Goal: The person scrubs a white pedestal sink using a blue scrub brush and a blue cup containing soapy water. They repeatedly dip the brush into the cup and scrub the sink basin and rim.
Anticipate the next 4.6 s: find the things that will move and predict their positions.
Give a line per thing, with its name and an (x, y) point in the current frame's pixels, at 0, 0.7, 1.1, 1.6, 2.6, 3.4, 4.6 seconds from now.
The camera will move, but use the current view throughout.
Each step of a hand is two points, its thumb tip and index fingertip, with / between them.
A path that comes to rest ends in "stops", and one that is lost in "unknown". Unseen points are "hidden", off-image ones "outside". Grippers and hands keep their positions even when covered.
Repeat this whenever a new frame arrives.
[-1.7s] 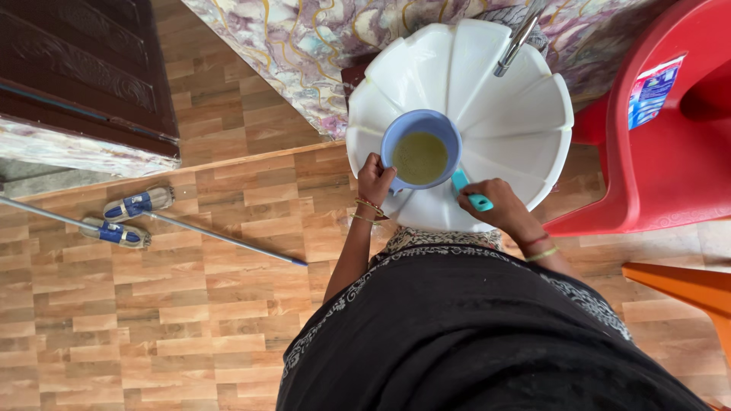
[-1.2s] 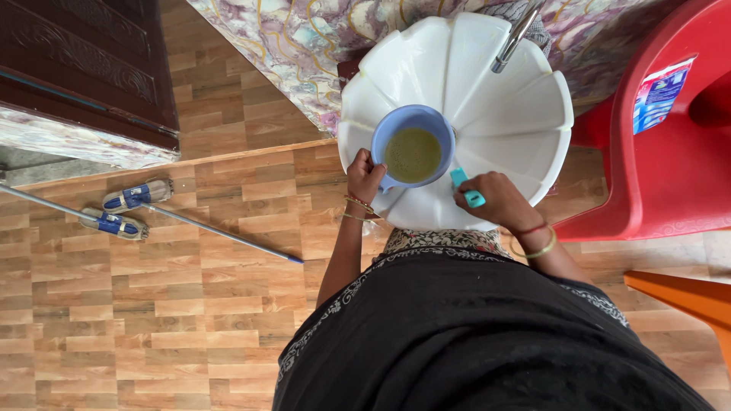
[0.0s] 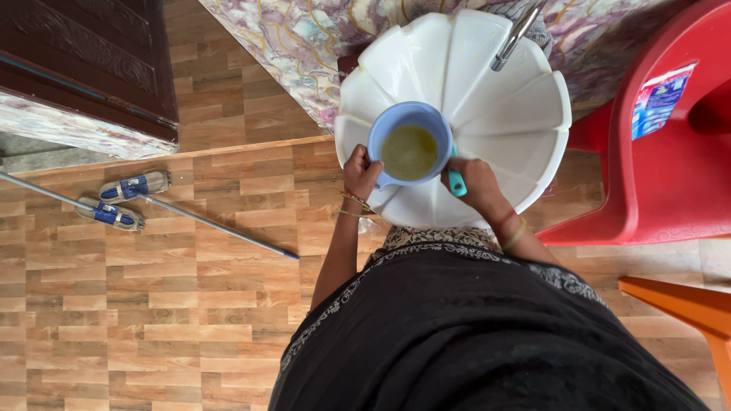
turquoise scrub brush: (455, 169) (452, 161) (457, 154) (476, 145) (478, 151) (483, 140) (464, 159)
right hand: (445, 177)/(444, 175) (441, 167)/(443, 162) (445, 164)/(446, 159) (468, 161)/(466, 157) (478, 159)/(473, 156) (476, 145)/(471, 136) (454, 164)/(455, 157)

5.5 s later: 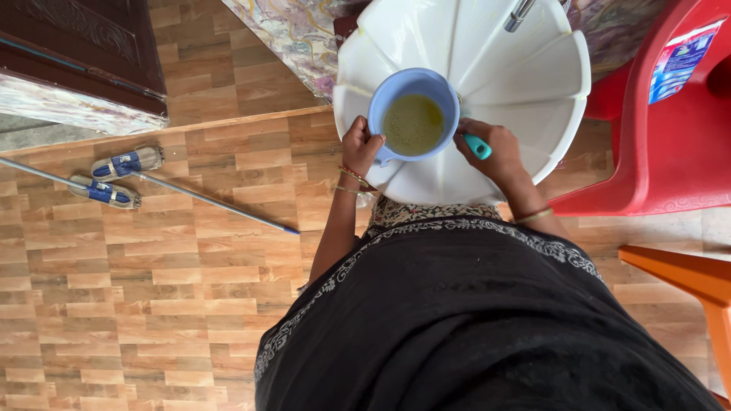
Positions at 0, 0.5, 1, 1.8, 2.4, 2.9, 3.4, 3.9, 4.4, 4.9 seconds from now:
blue plastic mug: (413, 114) (413, 114) (360, 106) (357, 121) (362, 121) (366, 116) (372, 118) stops
turquoise scrub brush: (467, 134) (470, 143) (457, 134) (423, 91) (399, 48) (405, 48) (485, 25) (502, 39) (470, 12) (467, 46)
left hand: (382, 135)/(374, 135) (380, 130)/(371, 131) (326, 137)/(320, 139) (328, 154)/(319, 158) (334, 155)/(326, 159) (337, 150)/(330, 153) stops
right hand: (454, 138)/(455, 130) (459, 146)/(459, 136) (447, 151)/(446, 145) (429, 106)/(428, 105) (407, 69)/(404, 46) (418, 75)/(415, 68) (481, 55)/(480, 51) (505, 64)/(506, 41) (460, 38)/(473, 15) (451, 81)/(462, 55)

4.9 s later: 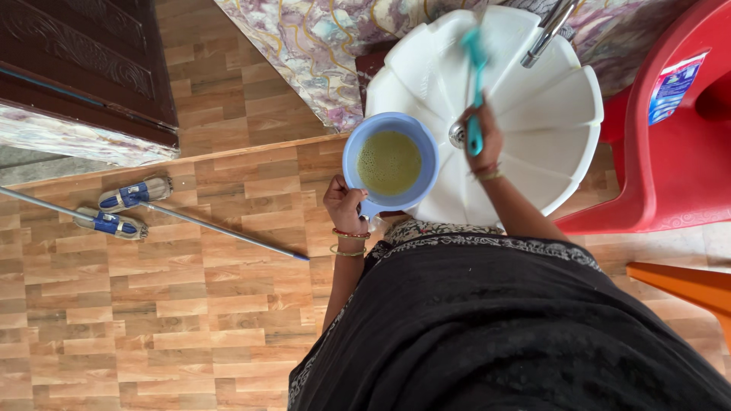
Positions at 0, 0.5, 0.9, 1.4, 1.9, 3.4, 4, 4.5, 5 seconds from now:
blue plastic mug: (391, 161) (399, 162) (390, 154) (401, 161) (406, 162) (382, 151) stops
turquoise scrub brush: (477, 91) (495, 138) (493, 144) (493, 165) (559, 133) (472, 131) (417, 105) (438, 60) (471, 46)
left hand: (359, 188)/(353, 192) (364, 184)/(356, 189) (361, 184)/(354, 189) (372, 190)/(363, 194) (374, 190)/(366, 195) (354, 190)/(346, 192) stops
right hand: (463, 123)/(473, 100) (486, 158)/(493, 155) (486, 162)/(491, 159) (502, 176)/(499, 174) (544, 162)/(548, 144) (466, 145)/(469, 144) (425, 126)/(426, 128) (445, 82)/(444, 80) (464, 70)/(465, 68)

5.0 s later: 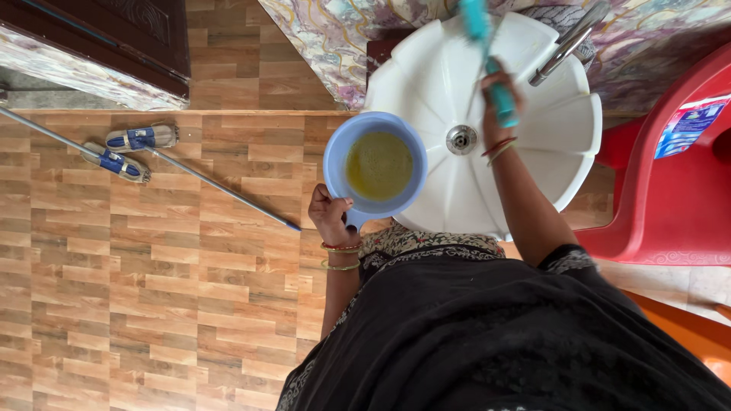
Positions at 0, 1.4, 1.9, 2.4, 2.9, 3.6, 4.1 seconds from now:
blue plastic mug: (376, 164) (391, 170) (383, 169) (372, 163) (375, 172) (378, 181) (379, 180)
turquoise scrub brush: (489, 63) (453, 75) (485, 102) (469, 146) (483, 187) (477, 237) (507, 228)
right hand: (478, 86)/(479, 85) (446, 97)/(454, 98) (473, 124)/(481, 121) (460, 162)/(463, 159) (469, 195)/(474, 193) (471, 250)/(472, 243) (502, 236)/(501, 233)

